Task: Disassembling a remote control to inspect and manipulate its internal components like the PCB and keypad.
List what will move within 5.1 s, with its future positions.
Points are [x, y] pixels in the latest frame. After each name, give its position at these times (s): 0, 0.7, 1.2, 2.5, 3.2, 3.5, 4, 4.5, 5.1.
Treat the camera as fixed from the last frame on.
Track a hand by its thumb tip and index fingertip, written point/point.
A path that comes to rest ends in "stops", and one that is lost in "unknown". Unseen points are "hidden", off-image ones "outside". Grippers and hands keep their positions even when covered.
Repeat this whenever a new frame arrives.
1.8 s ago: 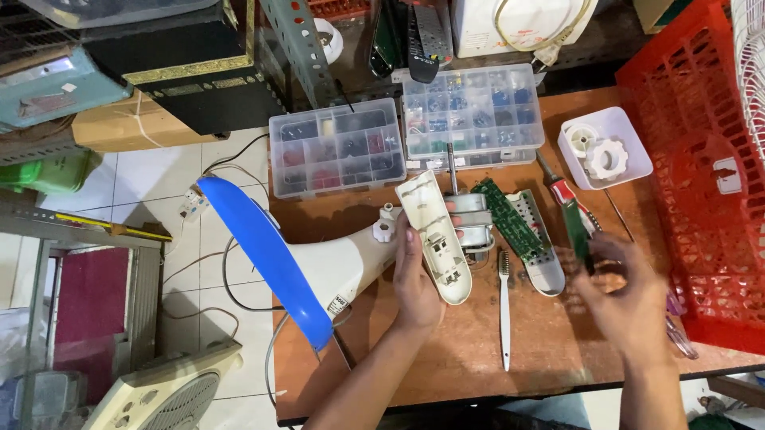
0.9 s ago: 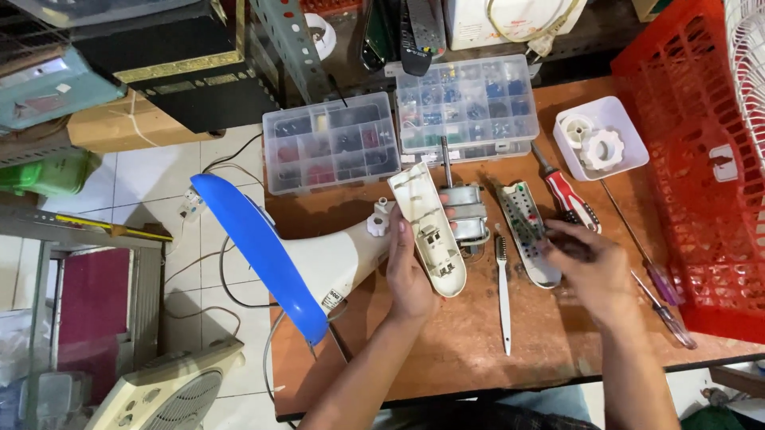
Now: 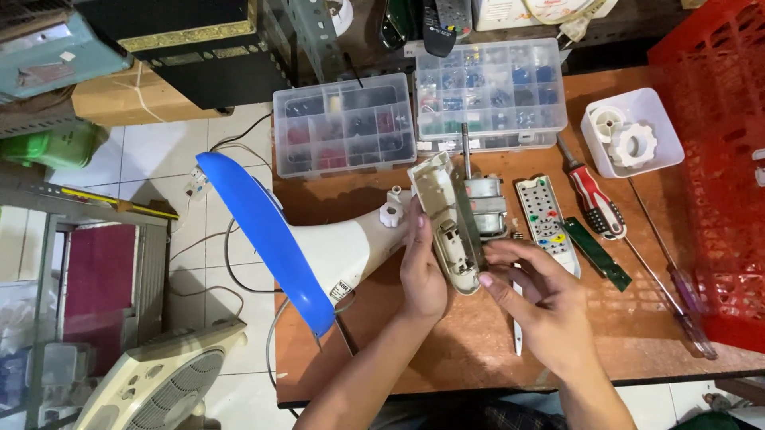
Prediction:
white remote back shell: [442, 223] [434, 223] [444, 224] [457, 237] [457, 233] stops
green remote circuit board: [465, 219] [447, 211] [445, 220] [456, 231] stops
narrow dark green circuit board: [598, 253] [598, 253] [598, 253] [598, 253] [598, 253] [598, 253] [598, 253] [600, 253] [652, 293]
left hand: [419, 218]/[436, 184] [420, 219]/[449, 191] [426, 221]/[448, 198] [454, 229]/[472, 205] [454, 221]/[471, 196] [448, 221]/[468, 201] [465, 221]/[479, 216] [458, 217]/[462, 201] [456, 216]/[458, 198]
right hand: [486, 289]/[493, 246] [465, 272]/[471, 244] [465, 278]/[472, 246] [484, 275]/[484, 241] [479, 276]/[476, 240] [477, 275]/[478, 235] [471, 274]/[475, 231] [583, 263]/[592, 238] [540, 260]/[558, 239]

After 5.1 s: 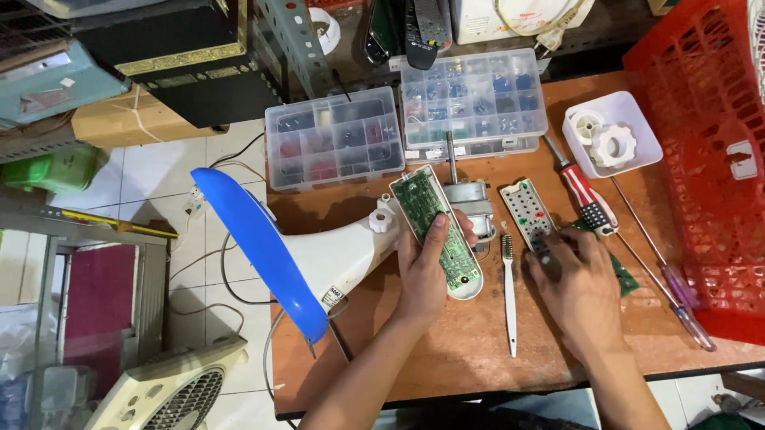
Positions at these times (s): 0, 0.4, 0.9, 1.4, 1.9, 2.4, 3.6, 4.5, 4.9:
white remote back shell: [439, 235] [441, 237] [443, 238] [426, 232] [422, 232] [424, 231] [441, 244] [457, 253] [463, 247]
green remote circuit board: [436, 231] [439, 231] [441, 233] [424, 189] [417, 193] [417, 190] hidden hidden hidden
white remote front shell with keypad: [531, 225] [535, 220] [526, 245] [463, 250] [458, 247] [454, 247] [450, 241] [460, 251] [465, 241]
left hand: [441, 219]/[443, 201] [444, 220]/[436, 194] [450, 221]/[432, 191] [421, 220]/[402, 186] [417, 221]/[407, 191] [413, 218]/[410, 188] [416, 229]/[448, 217] [446, 248]/[458, 207] [428, 229]/[475, 213]
right hand: [529, 260]/[545, 239] [529, 244]/[551, 237] [549, 266]/[540, 246] [487, 265]/[486, 228] [459, 293]/[483, 225] [452, 306]/[478, 223] [455, 301]/[472, 220] [484, 321]/[518, 268] [488, 301]/[519, 253]

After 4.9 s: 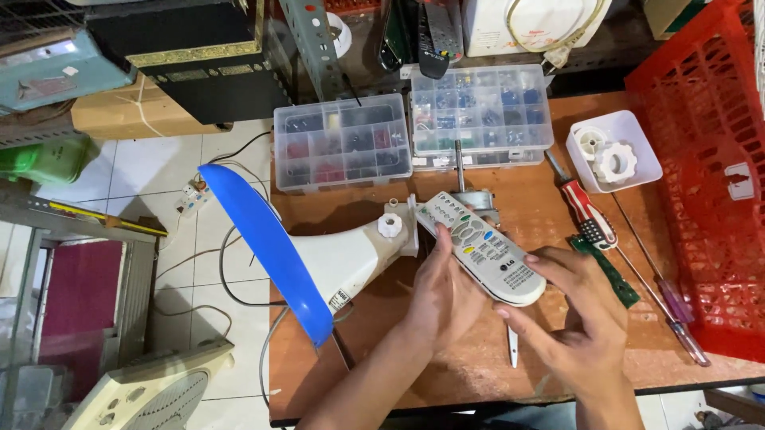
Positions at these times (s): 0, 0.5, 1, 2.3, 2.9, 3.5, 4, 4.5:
white remote back shell: [475, 254] [473, 255] [472, 254] [491, 293] [490, 307] [472, 298] [462, 304] [464, 304]
white remote front shell with keypad: [482, 247] [477, 243] [477, 245] [512, 289] [510, 304] [495, 299] [478, 307] [480, 308]
left hand: [440, 234]/[487, 221] [444, 231]/[480, 217] [474, 259]/[468, 209] [538, 337]/[511, 260] [541, 310]/[522, 266] [531, 297]/[520, 262] [452, 261]/[451, 243] [500, 287]/[502, 263]
right hand: [499, 308]/[532, 262] [532, 305]/[532, 258] [525, 317]/[513, 272] [549, 333]/[556, 271] [504, 345]/[493, 273] [470, 339]/[486, 274] [453, 340]/[473, 282] [448, 339]/[474, 271]

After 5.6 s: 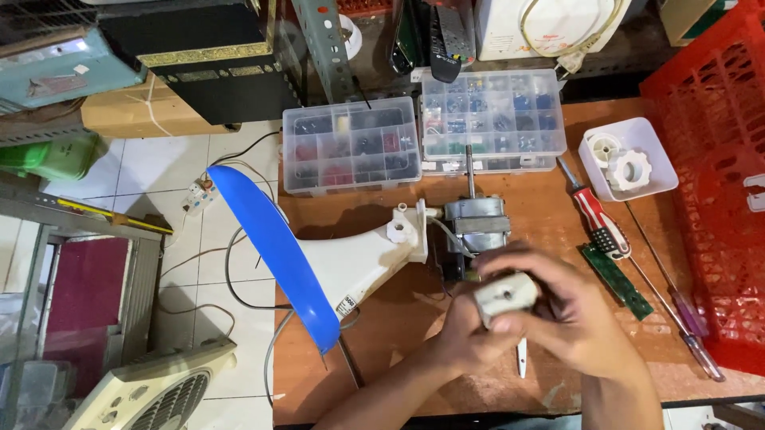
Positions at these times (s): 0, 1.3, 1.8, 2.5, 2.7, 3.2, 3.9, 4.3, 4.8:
white remote back shell: [502, 290] [537, 287] [547, 282] [524, 278] [513, 277] [491, 277] [456, 273] [456, 279] [468, 273]
white remote front shell with keypad: [507, 302] [535, 300] [537, 307] [519, 306] [518, 315] [474, 280] [444, 278] [446, 286] [459, 281]
left hand: [519, 320]/[517, 321] [513, 317]/[514, 293] [515, 307]/[512, 300] [501, 310]/[492, 306] [508, 288]/[514, 267] [440, 256]/[473, 267] [401, 252]/[452, 261] [405, 260]/[459, 267] [441, 255]/[465, 248]
right hand: [493, 324]/[484, 271] [515, 310]/[514, 275] [510, 300]/[519, 277] [549, 296]/[533, 263] [534, 266]/[512, 255] [506, 326]/[523, 293] [472, 326]/[494, 292] [469, 330]/[494, 297] [481, 328]/[502, 295]

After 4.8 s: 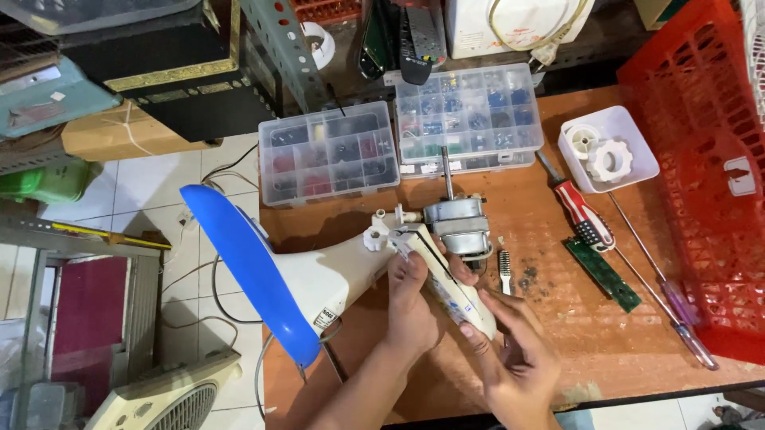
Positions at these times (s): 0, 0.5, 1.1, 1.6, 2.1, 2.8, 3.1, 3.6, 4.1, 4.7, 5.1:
white remote back shell: [448, 276] [467, 277] [465, 280] [475, 303] [495, 287] hidden hidden hidden [491, 219] [473, 244] [459, 272]
white remote front shell with keypad: [440, 284] [455, 285] [464, 294] [477, 316] [491, 305] [467, 283] [471, 275] [510, 223] [510, 218] [482, 239] [463, 262]
left hand: [418, 260]/[444, 250] [465, 282]/[468, 257] [497, 307]/[483, 296] [510, 318]/[490, 297] [513, 326]/[512, 299] [457, 266]/[474, 243] [457, 263]/[474, 245] [498, 274]/[480, 217] [491, 264]/[476, 225] [493, 276]/[470, 214] [468, 288]/[461, 250]
right hand: [465, 331]/[484, 296] [472, 321]/[491, 285] [478, 313]/[488, 275] [495, 320]/[491, 286] [506, 301]/[498, 277] [480, 285]/[487, 271] [498, 281]/[496, 257] [526, 268]/[529, 233] [514, 263]/[504, 231] [479, 294]/[502, 251] [477, 294]/[500, 262]

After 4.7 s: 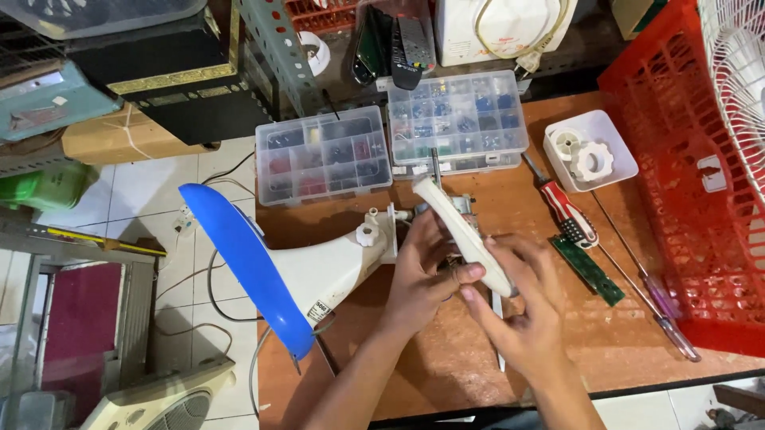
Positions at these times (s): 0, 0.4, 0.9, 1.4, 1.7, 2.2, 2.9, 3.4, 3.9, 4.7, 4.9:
white remote back shell: [461, 239] [448, 265] [449, 272] [448, 273] [446, 274] [462, 270] [500, 247] [487, 276] [475, 259] [462, 234] [454, 230]
white remote front shell with keypad: [470, 234] [451, 255] [453, 262] [454, 263] [452, 264] [463, 261] [495, 235] [497, 273] [468, 265] [455, 242] [448, 240]
left hand: [481, 268]/[459, 211] [457, 280]/[450, 245] [460, 283]/[457, 258] [460, 279]/[459, 263] [463, 280]/[461, 269] [469, 284]/[471, 251] [487, 266]/[478, 235] [471, 252]/[465, 213] [454, 241]/[433, 205] [468, 251]/[397, 190] [455, 241]/[397, 193]
right hand: [468, 286]/[488, 244] [465, 285]/[486, 254] [466, 295]/[480, 258] [457, 298]/[464, 256] [459, 286]/[466, 272] [474, 280]/[480, 254] [507, 246]/[507, 222] [485, 289]/[485, 232] [479, 294]/[500, 259] [480, 270]/[488, 245] [495, 284]/[499, 248]

